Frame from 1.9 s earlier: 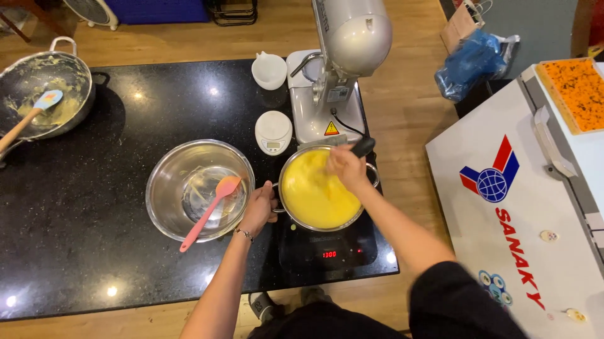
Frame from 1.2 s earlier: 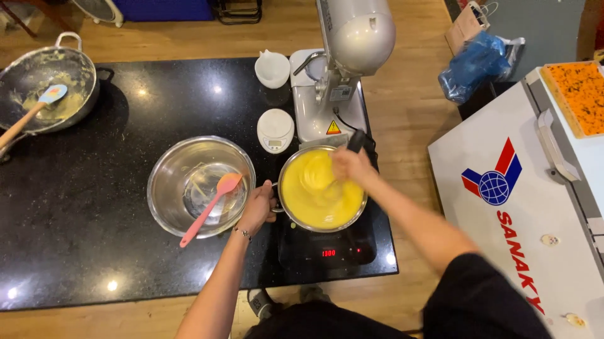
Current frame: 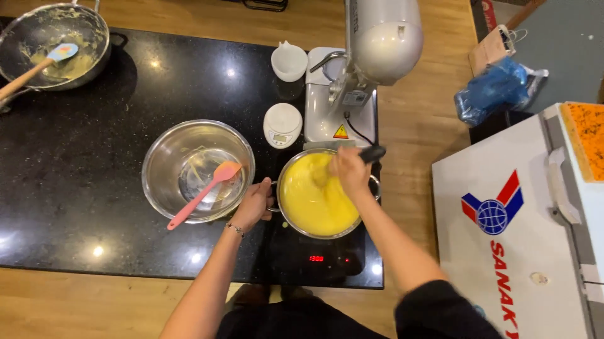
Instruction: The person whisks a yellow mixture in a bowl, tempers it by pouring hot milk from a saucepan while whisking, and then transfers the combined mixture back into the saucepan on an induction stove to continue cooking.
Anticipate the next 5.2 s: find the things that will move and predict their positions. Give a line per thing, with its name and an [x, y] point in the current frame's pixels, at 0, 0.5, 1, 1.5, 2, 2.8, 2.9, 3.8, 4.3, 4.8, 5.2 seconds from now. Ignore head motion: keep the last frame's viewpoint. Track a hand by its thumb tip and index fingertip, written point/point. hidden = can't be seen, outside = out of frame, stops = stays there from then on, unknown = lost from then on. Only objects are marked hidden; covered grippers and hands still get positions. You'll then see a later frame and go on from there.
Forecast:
whisk with black handle: [345, 165] [352, 164] [346, 173] [358, 164] [358, 165] [350, 174] [356, 163] [357, 162] [350, 175] [359, 161] [359, 163]
right hand: [342, 147]/[354, 164] [341, 150]/[355, 167] [344, 156]/[354, 175] [350, 148]/[361, 167] [350, 151]/[363, 169] [341, 159]/[356, 174] [347, 149]/[362, 166] [345, 150]/[358, 166] [346, 158]/[356, 174] [348, 146]/[362, 163] [351, 147]/[363, 166]

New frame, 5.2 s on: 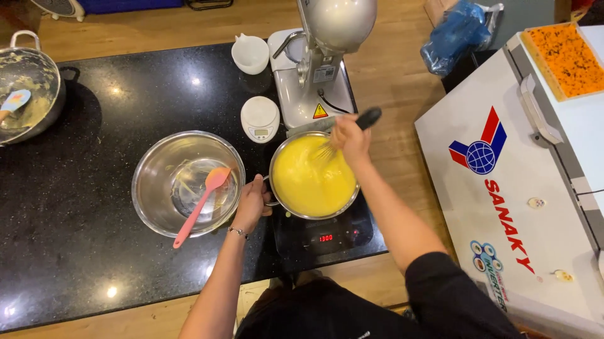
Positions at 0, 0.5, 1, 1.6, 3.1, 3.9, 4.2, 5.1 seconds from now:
whisk with black handle: [345, 136] [340, 149] [343, 143] [346, 136] [342, 130] [336, 149] [334, 146] [342, 136]
right hand: [333, 122]/[350, 137] [328, 134]/[347, 145] [335, 125]/[351, 140] [335, 121]/[351, 136] [328, 120]/[344, 134] [323, 138]/[342, 147] [324, 131]/[340, 146] [331, 119]/[346, 137]

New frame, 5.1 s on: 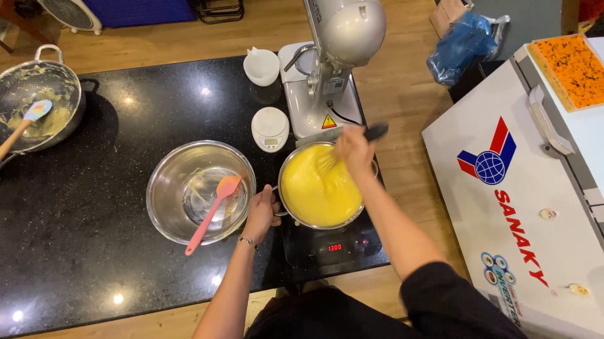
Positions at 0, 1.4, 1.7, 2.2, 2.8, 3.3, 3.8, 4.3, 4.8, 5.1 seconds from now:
whisk with black handle: [350, 147] [349, 163] [344, 158] [352, 153] [354, 160] [356, 143] [356, 159] [342, 145] [344, 153] [342, 142]
left hand: [269, 185]/[270, 202] [269, 167]/[274, 167] [281, 133]/[287, 145] [273, 155]/[278, 168] [273, 164]/[274, 181] [276, 169]/[277, 186] [272, 172]/[275, 189] stops
right hand: [339, 130]/[354, 149] [336, 145]/[353, 160] [334, 142]/[347, 157] [340, 122]/[353, 150] [335, 143]/[356, 159] [342, 125]/[355, 145] [336, 143]/[356, 161] [327, 127]/[343, 146] [334, 135]/[348, 154] [328, 127]/[342, 144]

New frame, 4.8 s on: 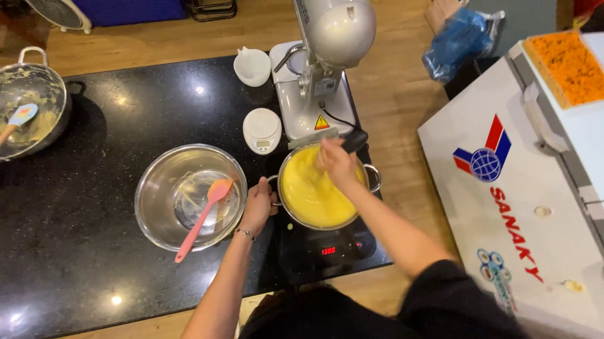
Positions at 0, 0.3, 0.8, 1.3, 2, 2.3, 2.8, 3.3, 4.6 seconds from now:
whisk with black handle: [334, 158] [332, 148] [337, 159] [344, 152] [346, 152] [347, 160] [342, 137] [340, 155] [344, 140]
right hand: [323, 140]/[338, 159] [317, 132]/[332, 149] [329, 139]/[343, 157] [323, 139]/[343, 151] [326, 138]/[342, 147] [328, 150]/[345, 160] [328, 128]/[342, 142] [321, 145]/[340, 155] [328, 130]/[342, 149]

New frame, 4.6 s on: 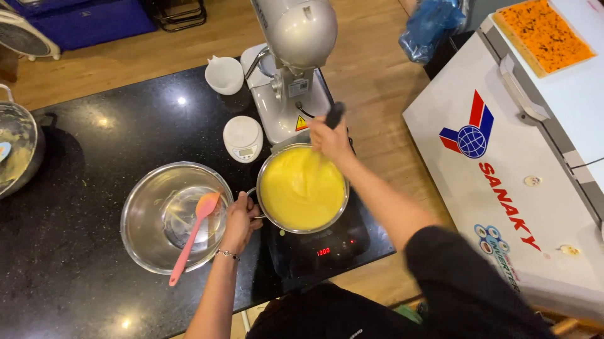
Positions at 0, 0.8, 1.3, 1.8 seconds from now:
whisk with black handle: [323, 137] [325, 156] [317, 157] [319, 134]
right hand: [305, 129]/[322, 146] [305, 143]/[322, 153] [304, 135]/[315, 148] [302, 128]/[315, 143]

